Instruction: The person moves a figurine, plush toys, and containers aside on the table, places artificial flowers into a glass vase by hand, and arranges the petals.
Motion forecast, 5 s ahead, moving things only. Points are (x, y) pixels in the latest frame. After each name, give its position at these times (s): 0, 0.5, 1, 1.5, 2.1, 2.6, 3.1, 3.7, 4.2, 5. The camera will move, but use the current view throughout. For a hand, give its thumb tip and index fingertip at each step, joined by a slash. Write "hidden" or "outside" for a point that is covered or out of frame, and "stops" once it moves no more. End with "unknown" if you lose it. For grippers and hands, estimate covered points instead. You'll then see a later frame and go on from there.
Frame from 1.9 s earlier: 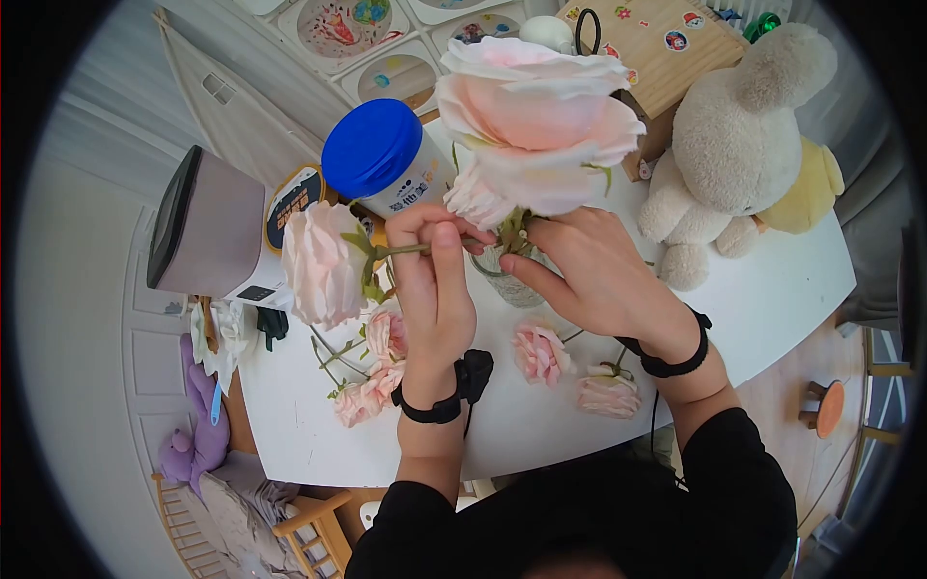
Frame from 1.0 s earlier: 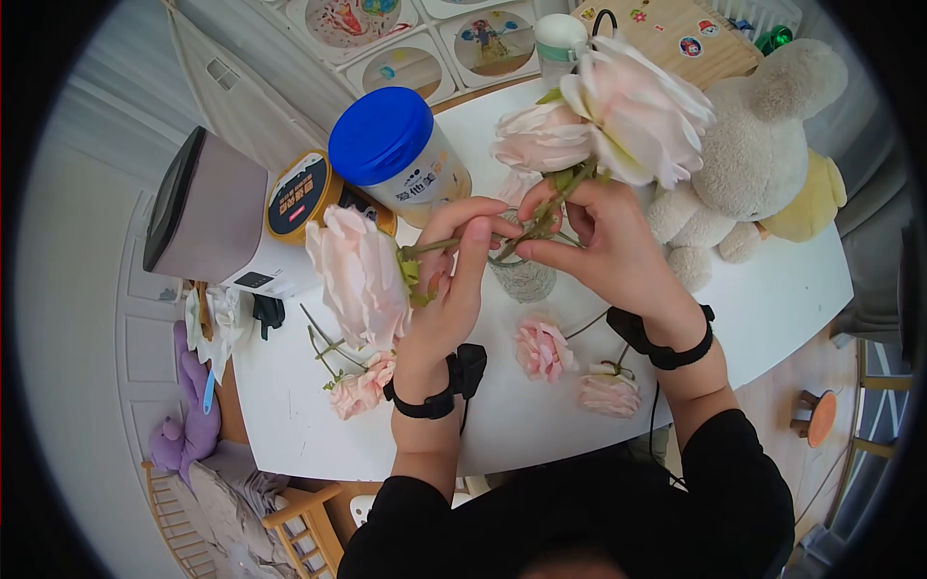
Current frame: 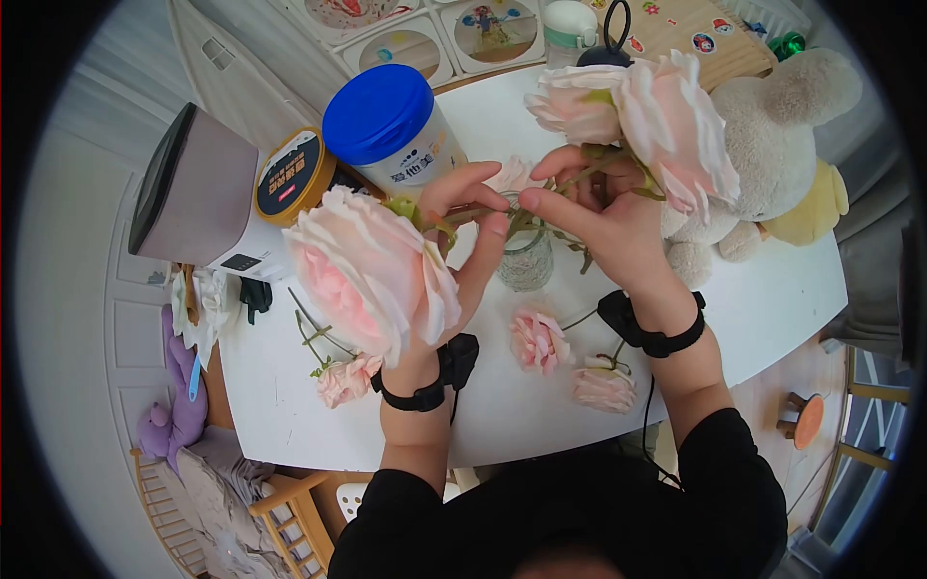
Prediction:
pale pink rose: (371, 275) (384, 293) (352, 243) (393, 224) (406, 214) (370, 211) (383, 198) (413, 198) (400, 206) (406, 207)
large pale pink rose: (678, 133) (669, 134) (612, 190) (541, 113) (536, 114) (527, 104) (516, 113) (524, 111) (491, 108) (459, 130)
pale pink rose: (575, 104) (560, 110) (529, 112) (579, 115) (633, 122) (614, 132) (610, 130) (610, 125) (824, 156) (560, 123)
left hand: (498, 215)/(493, 170) (511, 224)/(508, 174) (488, 205)/(443, 164) (480, 205)/(472, 188) (485, 207)/(488, 173) (464, 188)/(479, 172) (476, 212)/(488, 191) (488, 228)/(519, 173) (486, 224)/(520, 168) (487, 218)/(506, 183)
right hand: (528, 199)/(542, 181) (542, 196)/(528, 185) (553, 211)/(547, 165) (519, 200)/(544, 216) (510, 201)/(510, 195) (504, 196)/(505, 190) (502, 202)/(504, 196) (513, 200)/(519, 187) (710, 195)/(683, 139) (527, 213)/(518, 196)

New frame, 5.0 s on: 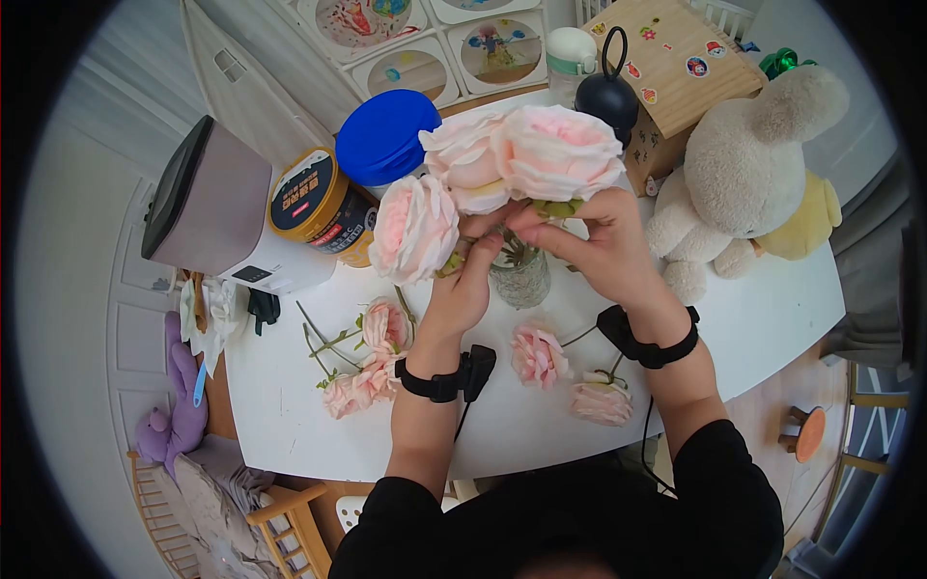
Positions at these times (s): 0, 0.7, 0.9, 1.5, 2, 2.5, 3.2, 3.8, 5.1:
pale pink rose: (416, 227) (422, 253) (424, 255) (427, 256) (417, 261) (410, 268) (393, 255) (388, 246) (392, 244)
large pale pink rose: (466, 156) (454, 147) (453, 141) (469, 140) (462, 141) (444, 139) (430, 167) (451, 178) (451, 174)
pale pink rose: (559, 152) (575, 144) (591, 145) (583, 150) (596, 143) (579, 196) (581, 144) (540, 125) (512, 119)
left hand: (491, 239)/(509, 206) (499, 220)/(512, 186) (496, 220)/(508, 180) (492, 225)/(502, 188) (496, 225)/(507, 182) (485, 222)/(500, 181) (481, 225)/(505, 219) (483, 239)/(510, 226) (484, 236)/(514, 211)
right hand: (528, 235)/(520, 219) (533, 230)/(519, 217) (540, 233)/(530, 217) (522, 226)/(518, 211) (540, 216)/(542, 191) (524, 222)/(538, 175) (528, 207)/(537, 160) (525, 204)/(532, 188) (606, 308)/(590, 288)

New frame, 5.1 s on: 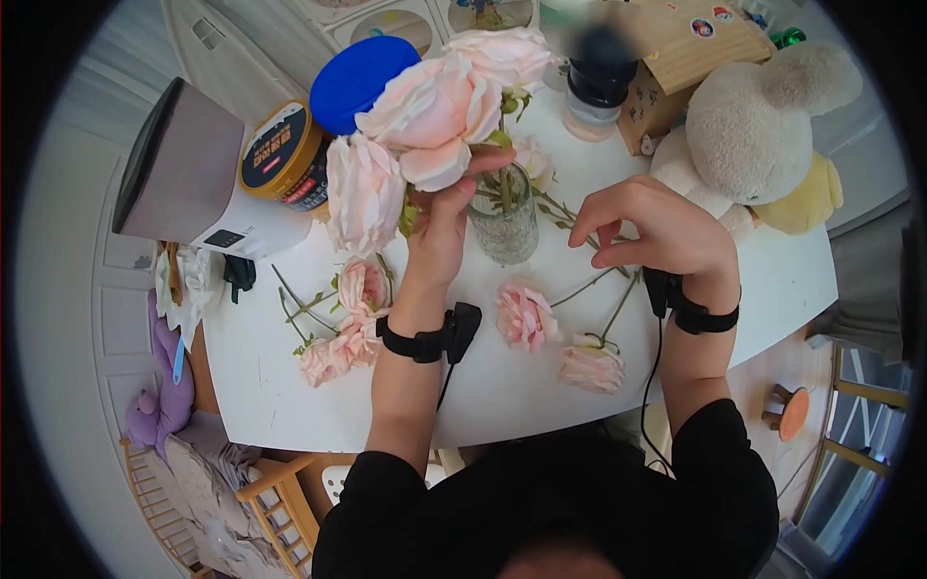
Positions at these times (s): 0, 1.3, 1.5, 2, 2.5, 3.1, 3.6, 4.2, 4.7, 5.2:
pale pink rose: (365, 193) (362, 192) (358, 191) (353, 193) (357, 192) (362, 195) (364, 197) (362, 197) (373, 213) (378, 207)
large pale pink rose: (432, 116) (431, 118) (429, 117) (425, 117) (428, 118) (435, 119) (432, 118) (426, 117) (434, 131) (448, 129)
small deeper pink rose: (526, 316) (720, 83) (593, 110) (610, 136) stops
pale pink rose: (532, 162) (532, 162) (532, 162) (532, 162) (549, 120) (624, 27) (728, 155) (569, 127) (589, 96) (588, 91)
left hand: (468, 182)/(501, 157) (468, 182)/(502, 158) (463, 183)/(497, 156) (457, 186)/(493, 156) (461, 185)/(494, 158) (468, 185)/(501, 159) (470, 187)/(501, 160) (462, 189)/(484, 158) (479, 196)/(512, 184) (483, 193)/(509, 177)
right hand: (601, 266)/(584, 244) (645, 131)/(641, 111) (618, 163)/(612, 137) (583, 225)/(581, 200) (572, 205)/(584, 206) (650, 153)/(652, 163) (551, 200)/(535, 185) (515, 185)/(519, 137) (539, 154)/(528, 150) (541, 150)/(523, 150)

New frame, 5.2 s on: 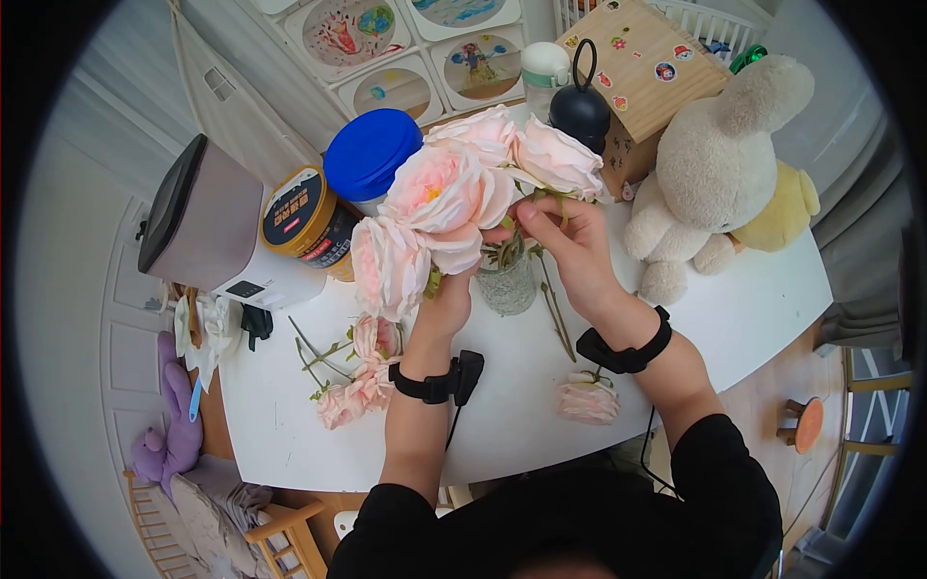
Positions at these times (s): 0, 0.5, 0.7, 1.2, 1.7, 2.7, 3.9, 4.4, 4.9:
pale pink rose: (390, 266) (394, 275) (398, 280) (401, 281) (396, 285) (392, 286) (391, 287) stops
pale pink rose: (475, 135) (479, 137) (473, 139) (478, 135) (472, 138) (470, 145) (445, 141) stops
pale pink rose: (558, 158) (553, 171) (548, 172) (560, 175) (545, 227) (504, 276) (529, 132) (527, 132) (516, 129)
pale pink rose: (537, 231) (537, 231) (537, 231) (537, 231) (561, 225) (604, 215) (691, 130) (678, 179) (604, 208)
left hand: (478, 252)/(500, 236) (480, 255)/(501, 245) (485, 265)/(495, 249) (480, 276)/(477, 242) (469, 275)/(449, 243) (456, 275)/(440, 242) (461, 263)/(468, 239) (473, 261)/(488, 231) (455, 265)/(457, 233)
right hand: (523, 212)/(509, 213) (527, 216)/(517, 180) (525, 222)/(519, 174) (558, 258)/(548, 233) (544, 274)/(541, 261) (520, 278)/(511, 235) (604, 185)/(606, 182) (552, 221)/(559, 207) (526, 253)/(527, 243)

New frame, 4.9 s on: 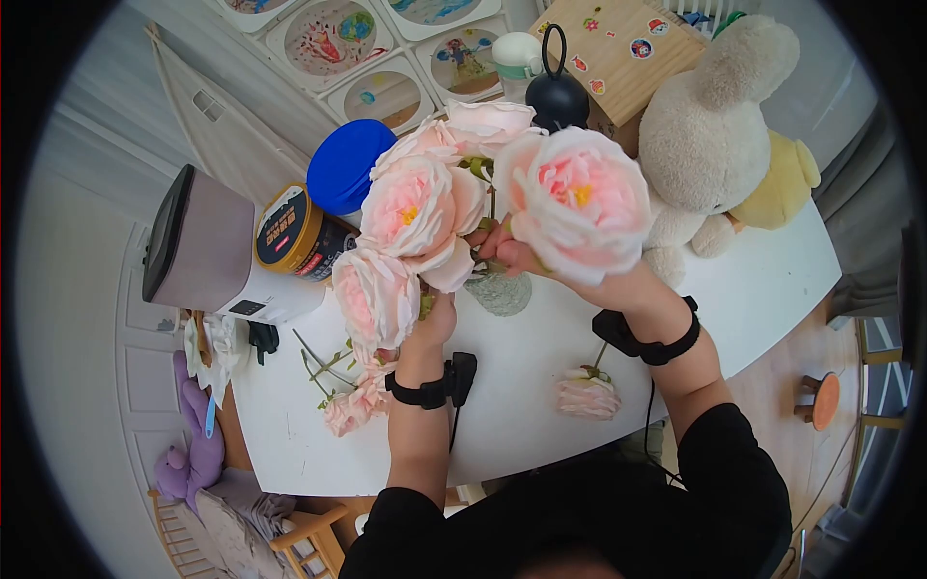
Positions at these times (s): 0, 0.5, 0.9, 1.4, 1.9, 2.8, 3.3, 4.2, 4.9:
pale pink rose: (375, 298) (378, 300) (379, 308) (375, 298) (375, 274) (387, 285) (389, 283) (394, 287) (411, 293)
pale pink rose: (420, 145) (410, 147) (406, 154) (405, 156) (452, 135) (442, 139) (458, 138) (437, 144) (424, 148)
pale pink rose: (490, 126) (474, 120) (472, 124) (472, 135) (532, 128) (519, 118) (540, 119) (522, 119) (500, 119)
pale pink rose: (575, 203) (552, 166) (544, 163) (536, 181) (569, 200) (571, 182) (581, 191) (568, 188) (575, 159)
left hand: (442, 269)/(442, 236) (452, 268)/(455, 239) (441, 270)/(454, 249) (450, 274)/(455, 249) (458, 258)/(438, 223) (474, 253)/(481, 230) (468, 249)/(474, 237) (475, 255)/(500, 227) (472, 264)/(501, 226)
right hand: (500, 255)/(501, 246) (496, 244)/(493, 185) (496, 240)/(494, 179) (493, 251)/(480, 198) (499, 255)/(489, 191) (505, 249)/(488, 177) (502, 250)/(492, 179) (506, 253)/(492, 188) (507, 229)/(522, 210)

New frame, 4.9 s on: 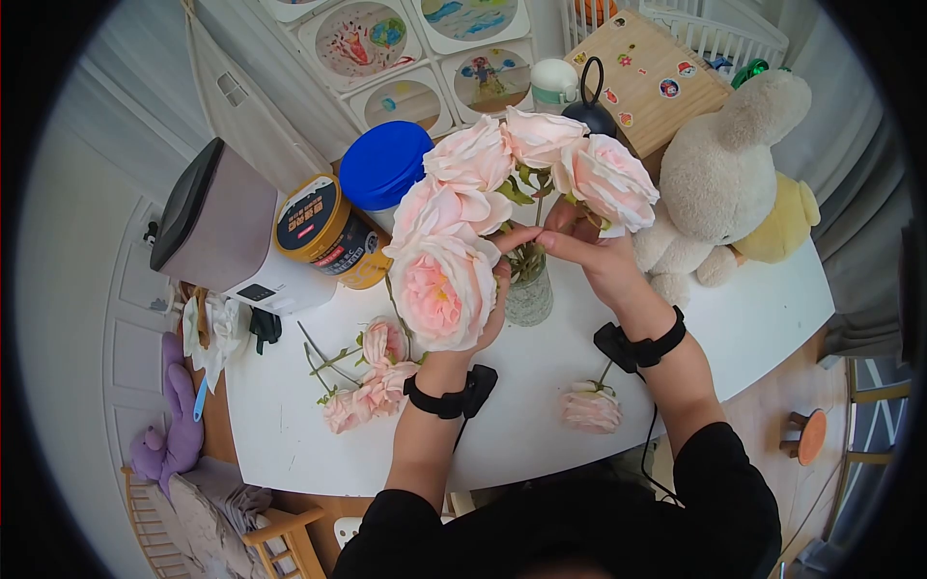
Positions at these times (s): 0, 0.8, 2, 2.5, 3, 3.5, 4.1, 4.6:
pale pink rose: (442, 291) (431, 287) (446, 281) (440, 283) (449, 285) (459, 285) (510, 260) (523, 248)
large pale pink rose: (446, 214) (444, 214) (442, 209) (444, 206) (441, 213) (440, 213) (454, 204) (457, 193)
pale pink rose: (471, 155) (464, 157) (459, 157) (459, 156) (452, 160) (453, 161) (462, 153) hidden
pale pink rose: (545, 138) (533, 139) (518, 132) (520, 128) (509, 128) (511, 129) (507, 126) hidden
pale pink rose: (608, 182) (596, 175) (587, 158) (590, 154) (580, 150) (582, 149) (582, 139) hidden
peach pink rose: (589, 408) (589, 408) (736, 366) (586, 263) (617, 237) (615, 233) (605, 228) (558, 254)
left hand: (502, 270)/(535, 236) (505, 262)/(529, 259) (505, 265)/(535, 250) (504, 278)/(526, 242) (512, 267)/(528, 244) (510, 263)/(529, 252) (527, 289)/(529, 244) (523, 287)/(516, 238)
right hand: (542, 239)/(556, 224) (541, 239)/(544, 218) (662, 322)/(666, 316) (556, 276)/(562, 221) (554, 247)/(559, 225) (557, 245)/(558, 222) (561, 253)/(565, 232) (380, 471)/(352, 458)

